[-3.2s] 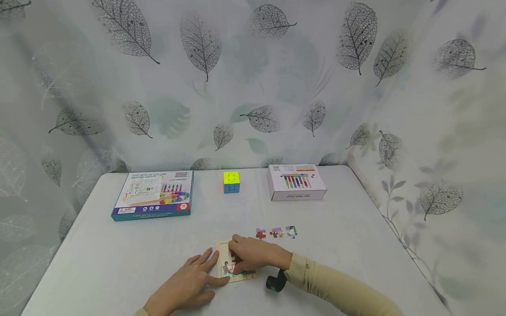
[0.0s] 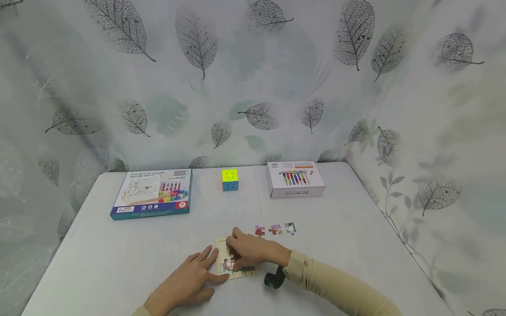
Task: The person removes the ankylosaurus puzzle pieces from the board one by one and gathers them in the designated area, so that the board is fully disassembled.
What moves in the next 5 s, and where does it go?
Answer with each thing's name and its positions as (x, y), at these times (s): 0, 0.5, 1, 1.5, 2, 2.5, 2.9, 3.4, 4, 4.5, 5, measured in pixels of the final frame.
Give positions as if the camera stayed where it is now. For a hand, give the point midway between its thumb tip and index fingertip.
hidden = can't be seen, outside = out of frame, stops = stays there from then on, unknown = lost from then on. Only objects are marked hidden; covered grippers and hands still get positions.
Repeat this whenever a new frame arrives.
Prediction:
dark red puzzle piece: (233, 255) (234, 255) (232, 255) (234, 254) (249, 247) (268, 246) (281, 248) (281, 247) (282, 248) hidden hidden
right hand: (233, 261) (233, 262) (232, 260) (232, 253) (247, 245) (268, 239) (279, 239) (281, 236) (281, 238) (256, 242) (245, 254)

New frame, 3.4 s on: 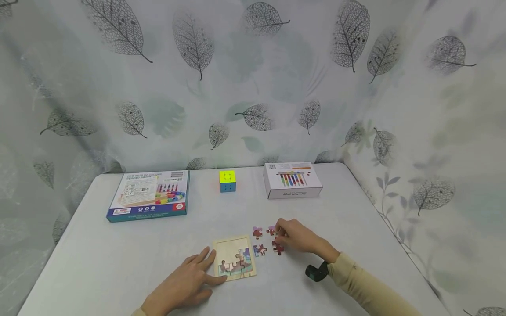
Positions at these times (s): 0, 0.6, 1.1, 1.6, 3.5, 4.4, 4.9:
right hand: (278, 237) (279, 239) (254, 243) (242, 256) (245, 257) (246, 253) (246, 252)

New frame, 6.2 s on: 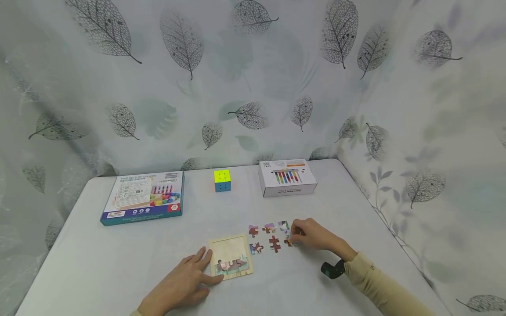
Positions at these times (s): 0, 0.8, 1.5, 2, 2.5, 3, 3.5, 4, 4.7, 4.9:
right hand: (293, 238) (291, 238) (290, 235) (246, 247) (217, 265) (218, 268) stops

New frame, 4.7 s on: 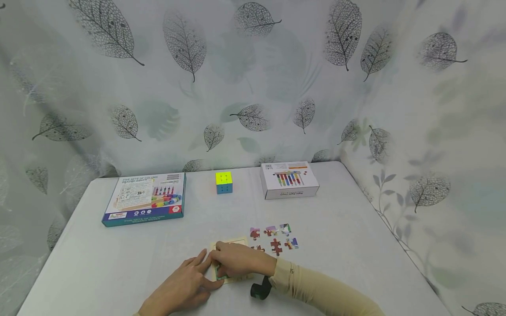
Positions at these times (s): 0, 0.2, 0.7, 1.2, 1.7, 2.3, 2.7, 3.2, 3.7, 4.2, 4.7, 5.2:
green and pink corner puzzle piece: (219, 271) (219, 271) (218, 270) (219, 270) (218, 270) (219, 269) (233, 261) (257, 258) (262, 266) (262, 269) stops
right hand: (216, 271) (217, 272) (217, 273) (218, 271) (218, 271) (220, 268) (232, 258) (256, 255) (262, 261) (260, 262) (236, 265) (221, 268)

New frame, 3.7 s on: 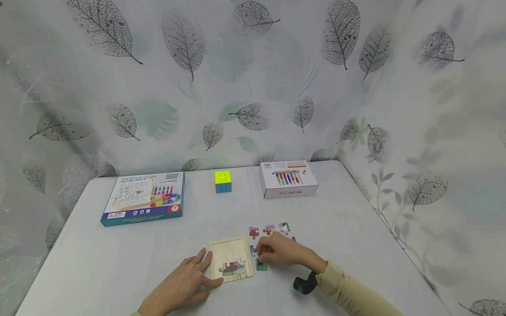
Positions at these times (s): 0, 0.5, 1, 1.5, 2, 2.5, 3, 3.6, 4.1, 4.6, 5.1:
red and green edge puzzle piece: (229, 269) (229, 269) (229, 269) (225, 270) (225, 269) (225, 269) (225, 269) (225, 267) (225, 264) (245, 256) (272, 253)
right hand: (261, 259) (259, 261) (236, 264) (220, 267) (221, 268) (221, 268) (222, 268) (222, 267) (220, 264) (240, 254) (268, 252)

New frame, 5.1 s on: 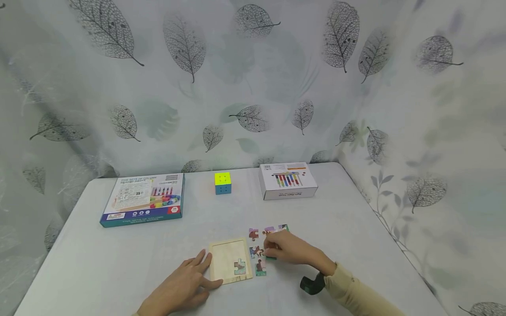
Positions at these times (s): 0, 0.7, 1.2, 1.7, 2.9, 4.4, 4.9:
red and green edge puzzle piece: (271, 255) (278, 262) (279, 266) stops
teal corner puzzle piece: (240, 268) (240, 268) (240, 268) (240, 268) (239, 266) (282, 251) (293, 259)
right hand: (267, 253) (274, 260) (276, 263) (264, 256) (238, 269) (282, 252) (293, 255)

